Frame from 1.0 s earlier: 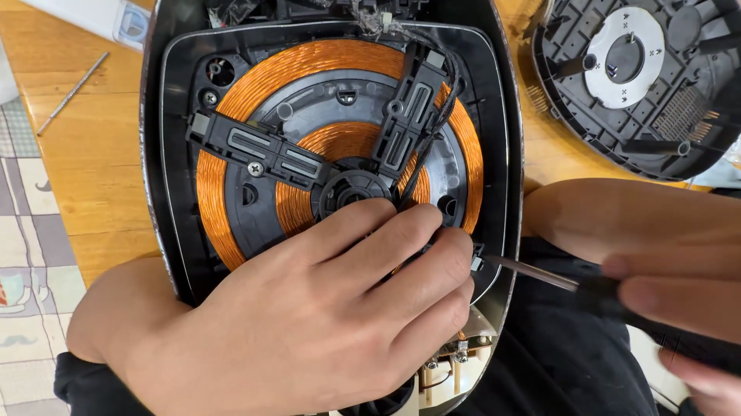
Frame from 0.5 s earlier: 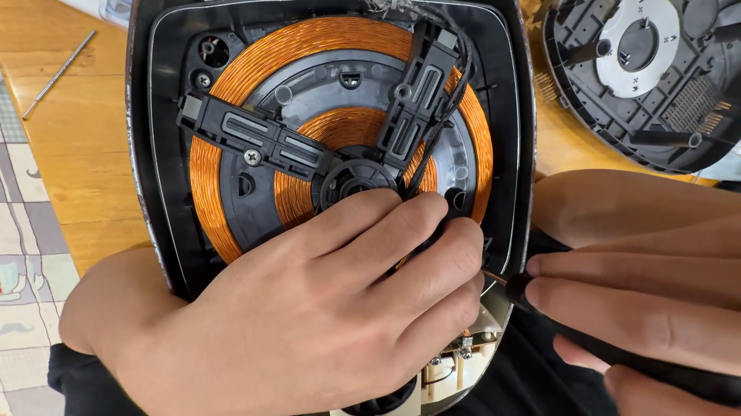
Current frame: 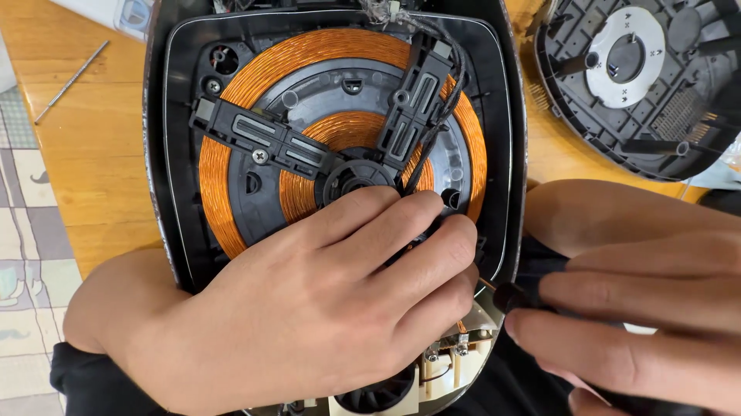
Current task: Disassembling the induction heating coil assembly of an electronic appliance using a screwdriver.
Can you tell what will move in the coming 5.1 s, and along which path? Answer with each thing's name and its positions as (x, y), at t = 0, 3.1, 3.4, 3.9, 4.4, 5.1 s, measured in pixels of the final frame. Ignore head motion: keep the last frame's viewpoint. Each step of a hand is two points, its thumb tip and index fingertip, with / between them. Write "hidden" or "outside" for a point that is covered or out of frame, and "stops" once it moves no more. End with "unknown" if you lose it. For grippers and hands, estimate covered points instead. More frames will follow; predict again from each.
black-handled screwdriver: (556, 321) (556, 305) (547, 316) (554, 328) (559, 312) (555, 343)
right hand: (565, 382)/(512, 327) (621, 389)/(563, 325) (521, 323)/(550, 314) (535, 373)/(537, 347) (585, 342)/(558, 328) (520, 401)/(525, 358)

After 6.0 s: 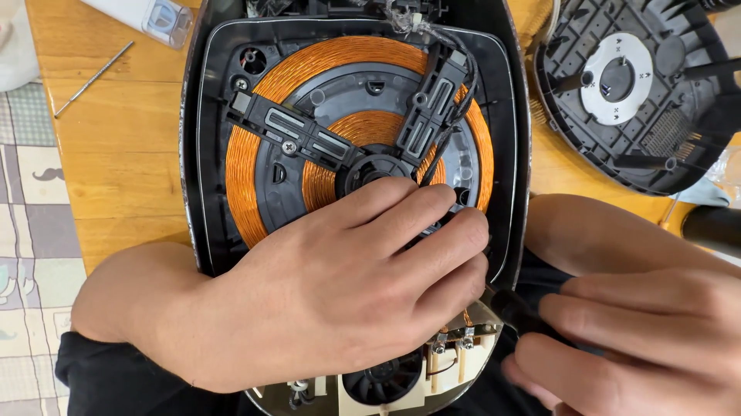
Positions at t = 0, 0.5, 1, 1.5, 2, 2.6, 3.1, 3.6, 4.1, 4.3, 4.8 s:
right hand: (511, 368)/(540, 347) (505, 353)/(533, 338) (520, 369)/(524, 345) (547, 388)/(527, 347) (537, 384)/(529, 351) (530, 375)/(525, 350) (511, 369)/(526, 354) (526, 352)/(516, 344) (529, 379)/(526, 349) (539, 396)/(527, 351) (528, 381)/(519, 355)

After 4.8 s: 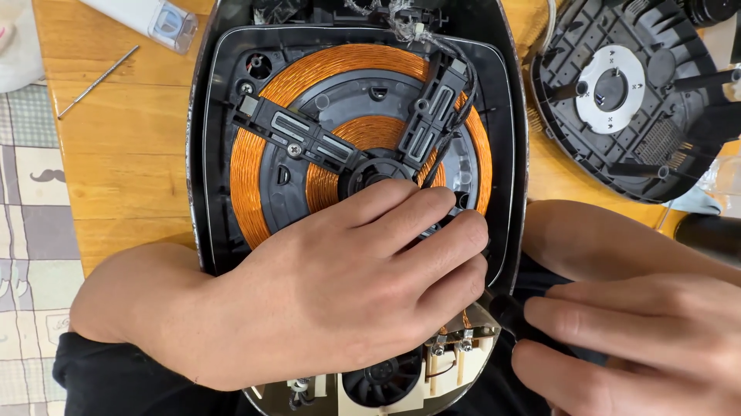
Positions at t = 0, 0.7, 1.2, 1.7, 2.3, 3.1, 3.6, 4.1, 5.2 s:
black-handled screwdriver: (544, 340) (548, 332) stops
right hand: (524, 379)/(515, 355) (547, 405)/(521, 352) (556, 411)/(507, 347) (551, 411)/(511, 347) (554, 409)/(511, 346) (542, 391)/(509, 346) (527, 363)/(516, 341) (536, 374)/(511, 341) (538, 384)/(506, 345)

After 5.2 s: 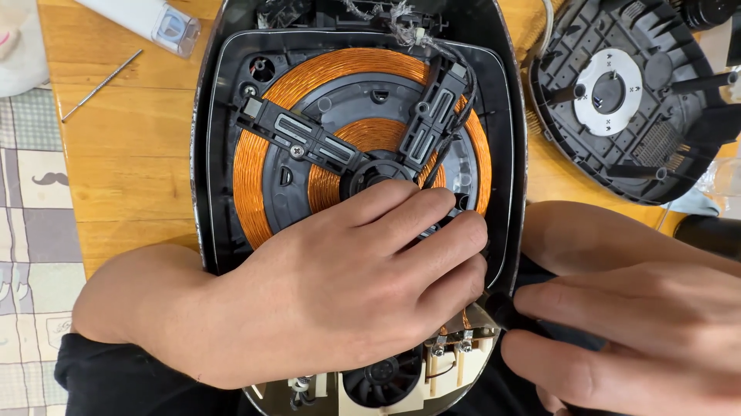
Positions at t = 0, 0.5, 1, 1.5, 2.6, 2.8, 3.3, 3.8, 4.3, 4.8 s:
right hand: (535, 384)/(505, 346) (535, 392)/(495, 345) (540, 398)/(512, 350) (538, 401)/(520, 353) (525, 386)/(513, 349) (521, 372)/(516, 345) (525, 372)/(516, 344) (522, 373)/(515, 344) (518, 367)/(515, 345) (523, 374)/(519, 347)

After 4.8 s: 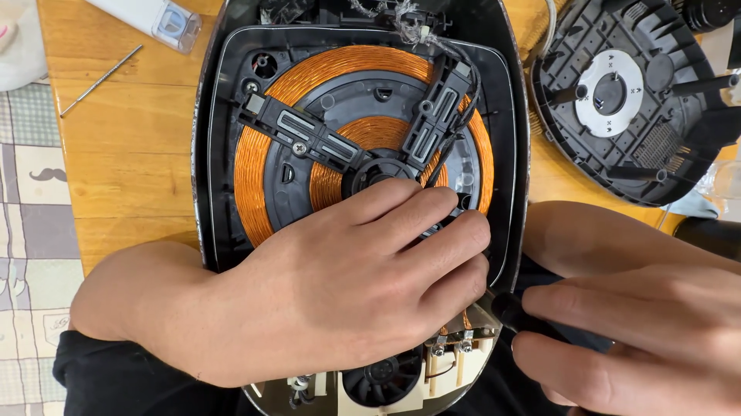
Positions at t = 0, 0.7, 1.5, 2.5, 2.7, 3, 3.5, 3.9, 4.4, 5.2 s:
right hand: (522, 374)/(519, 347) (511, 375)/(514, 352) (519, 364)/(518, 343) (529, 376)/(518, 342) (516, 371)/(506, 346) (514, 367)/(511, 342) (524, 369)/(520, 341) (525, 358)/(524, 338) (514, 370)/(509, 343) (537, 374)/(513, 341)

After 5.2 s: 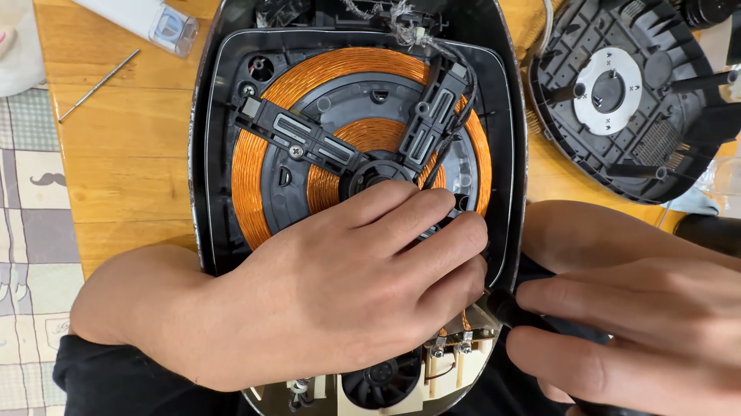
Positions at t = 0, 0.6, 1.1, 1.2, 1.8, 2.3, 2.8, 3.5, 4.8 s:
black-handled screwdriver: (546, 325) (547, 324) (543, 327) (543, 322) (544, 325) (546, 319) (548, 319) (564, 316) (578, 328)
right hand: (538, 377)/(514, 344) (528, 373)/(513, 342) (516, 368)/(503, 343) (522, 367)/(508, 341) (516, 376)/(502, 344) (528, 357)/(514, 336) (507, 366)/(506, 341) (524, 395)/(567, 331) (562, 358)/(576, 353)

